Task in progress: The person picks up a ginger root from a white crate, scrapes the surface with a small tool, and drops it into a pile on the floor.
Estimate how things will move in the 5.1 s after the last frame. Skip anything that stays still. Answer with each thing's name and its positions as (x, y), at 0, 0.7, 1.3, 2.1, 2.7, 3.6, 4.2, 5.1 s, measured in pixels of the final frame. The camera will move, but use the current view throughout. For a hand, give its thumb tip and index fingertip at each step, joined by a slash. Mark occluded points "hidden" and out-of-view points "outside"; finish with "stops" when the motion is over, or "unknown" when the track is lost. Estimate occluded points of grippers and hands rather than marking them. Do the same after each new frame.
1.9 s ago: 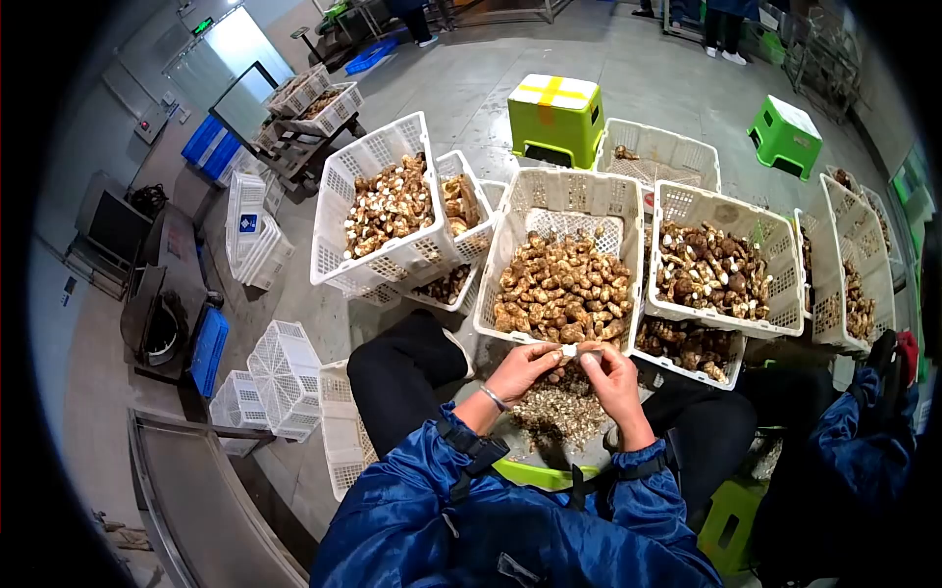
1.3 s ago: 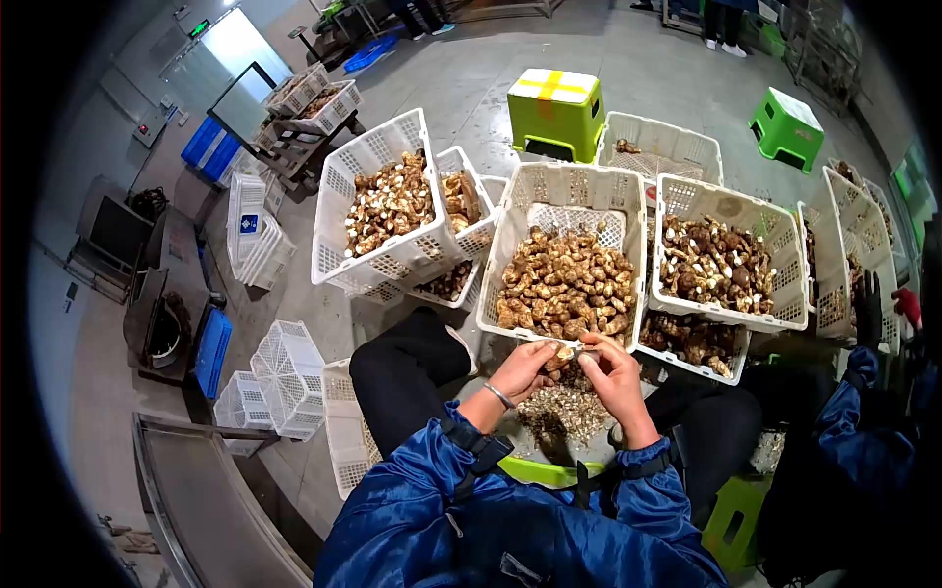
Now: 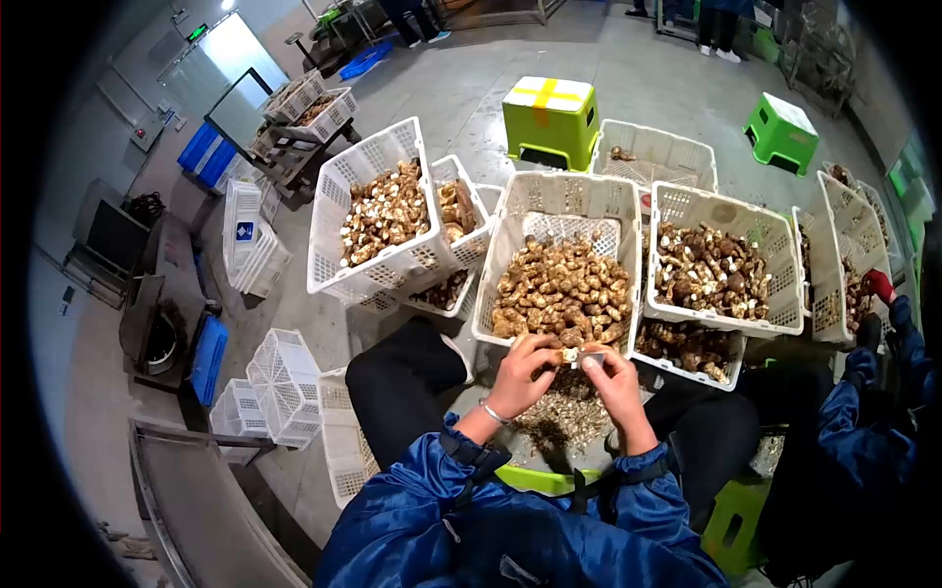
brown ginger root with pale tip: (564, 356) (514, 333) hidden hidden hidden hidden hidden hidden
left hand: (551, 371)/(552, 362) (522, 361)/(534, 348) (509, 317)/(500, 316) (540, 350)/(545, 328) (549, 354)/(547, 350) (556, 357)/(559, 341) (559, 361)/(560, 341) (557, 362)/(561, 350)

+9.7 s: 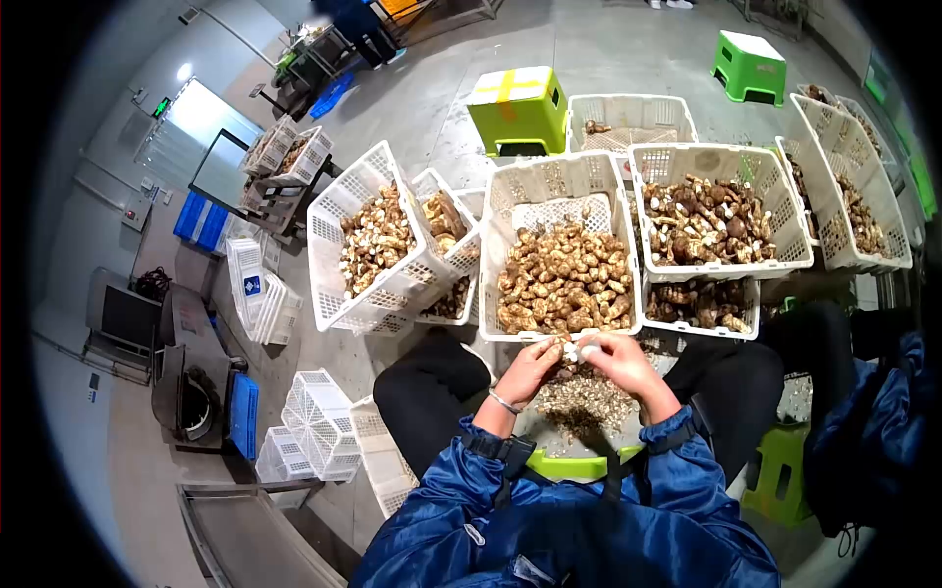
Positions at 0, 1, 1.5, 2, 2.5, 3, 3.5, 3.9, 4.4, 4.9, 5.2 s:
small metal scraper: (586, 350) (588, 338) (580, 343) (582, 348) (577, 347) (588, 337) (587, 340) (581, 344) (580, 344) (582, 344) (595, 333)
left hand: (558, 345)/(572, 338) (555, 338)/(564, 334) (550, 334)/(562, 340) (553, 345)/(573, 353) (554, 338)/(552, 327) (546, 336)/(559, 333) (543, 338)/(565, 337) (557, 340)/(564, 334) (556, 341)/(565, 338) (561, 342)/(567, 340) (551, 337)/(574, 342)

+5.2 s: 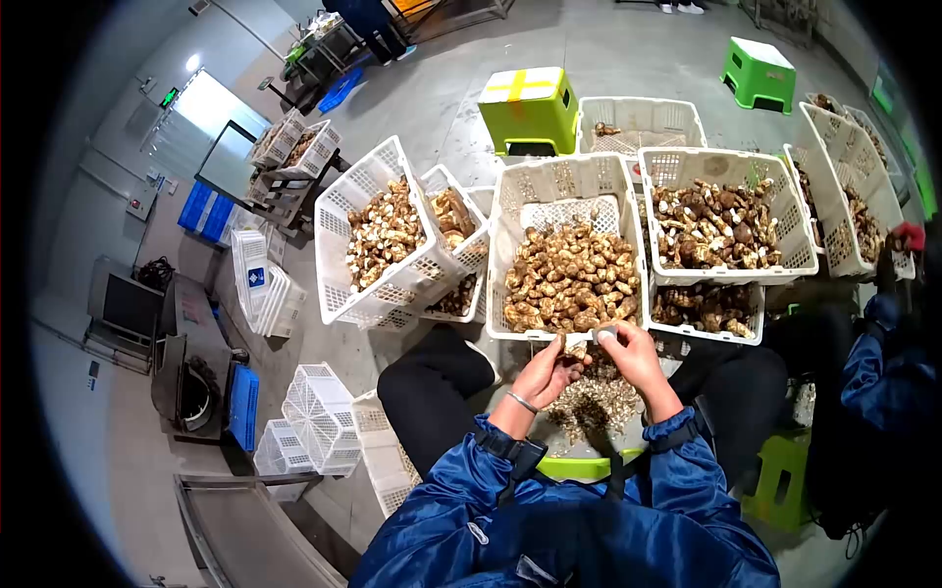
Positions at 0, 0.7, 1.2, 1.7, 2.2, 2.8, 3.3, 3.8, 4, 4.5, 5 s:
small metal scraper: (603, 332) (596, 338) (589, 348) (585, 356) (620, 323) (615, 321) (600, 328) (609, 331) (603, 333) (602, 338) (606, 331)
stubby ginger root: (574, 350) (574, 352) (569, 350) (569, 353) (437, 270) hidden hidden hidden hidden hidden hidden
thick knobby ginger root: hidden hidden hidden hidden (583, 317) (585, 313) (570, 323) (574, 335) (575, 333) stops
left hand: (560, 335)/(582, 341) (561, 336)/(579, 343) (552, 335)/(577, 340) (558, 336)/(579, 348) (403, 272)/(440, 259) (588, 320)/(588, 310) (564, 335)/(565, 319) (572, 351)/(566, 333) (569, 353)/(569, 336) stops
right hand: (601, 335)/(602, 335) (593, 342)/(596, 343) (590, 352)/(592, 349) (586, 361)/(590, 356) (613, 326)/(617, 326) (613, 325)/(618, 327) (598, 332)/(599, 327) (602, 337)/(600, 334) (599, 335)/(594, 332) (599, 342)/(594, 337) (603, 337)/(598, 338)

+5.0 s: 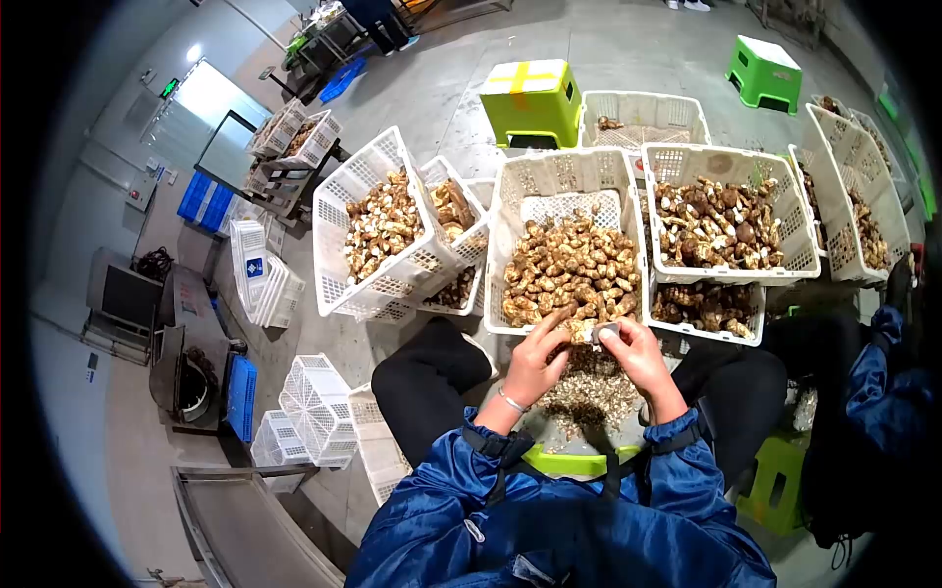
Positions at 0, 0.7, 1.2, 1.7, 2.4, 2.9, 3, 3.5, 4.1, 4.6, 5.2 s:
small metal scraper: (605, 329) (590, 337) (587, 340) (602, 331) (600, 331) (615, 320) (602, 329) (614, 323) (604, 332) (601, 333) (630, 313)
thick knobby ginger root: (580, 331) (571, 328) (570, 327) (569, 327) (570, 330) (570, 327) (570, 326) (575, 330) (570, 328) (571, 332) (436, 258)
left hand: (570, 351)/(570, 339) (564, 338)/(563, 320) (563, 336)/(565, 320) (553, 332)/(563, 317) (558, 334)/(566, 320) (561, 337)/(564, 319) (566, 341)/(564, 318) (571, 353)/(569, 324) (569, 353)/(573, 331) (569, 354)/(568, 320) (428, 249)/(429, 247)
right hand: (602, 336)/(597, 336) (592, 339)/(594, 334) (589, 344)/(593, 337) (600, 334)/(601, 327) (598, 336)/(598, 328) (613, 322)/(607, 321) (600, 333)/(598, 325) (609, 325)/(603, 325) (599, 336)/(596, 331) (598, 334)/(594, 332) (625, 310)/(623, 320)

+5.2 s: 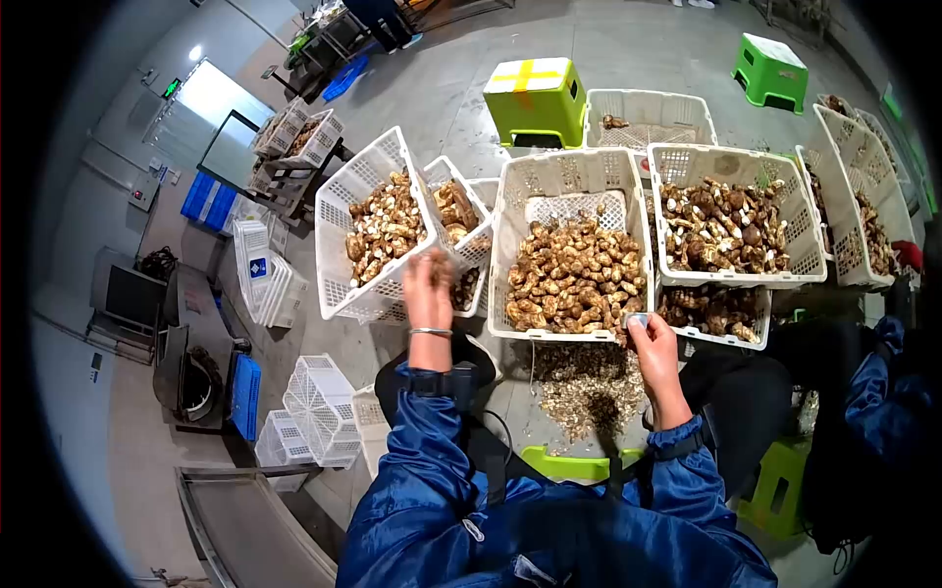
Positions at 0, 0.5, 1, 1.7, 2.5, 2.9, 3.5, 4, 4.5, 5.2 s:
small metal scraper: (636, 320) (629, 322) (610, 335) (618, 333) (601, 345) (586, 353) stops
slender brown ginger root: hidden (571, 288) (576, 337) (578, 336) (575, 347) (567, 356) (567, 364) (562, 357) (569, 356) (569, 359)
left hand: (430, 255)/(431, 253) (581, 300)/(581, 288) (572, 347)/(570, 334) (559, 337)/(567, 331) (576, 362)/(566, 338) (563, 361)/(564, 345) (558, 354)/(570, 349) (545, 344)/(563, 350) (557, 347)/(572, 354) (555, 346)/(573, 357)
right hand: (631, 318)/(628, 327) (624, 321)/(620, 327) (605, 339)/(602, 334) (614, 332)/(606, 329) (599, 345)/(597, 339) (587, 353)/(587, 348) stops

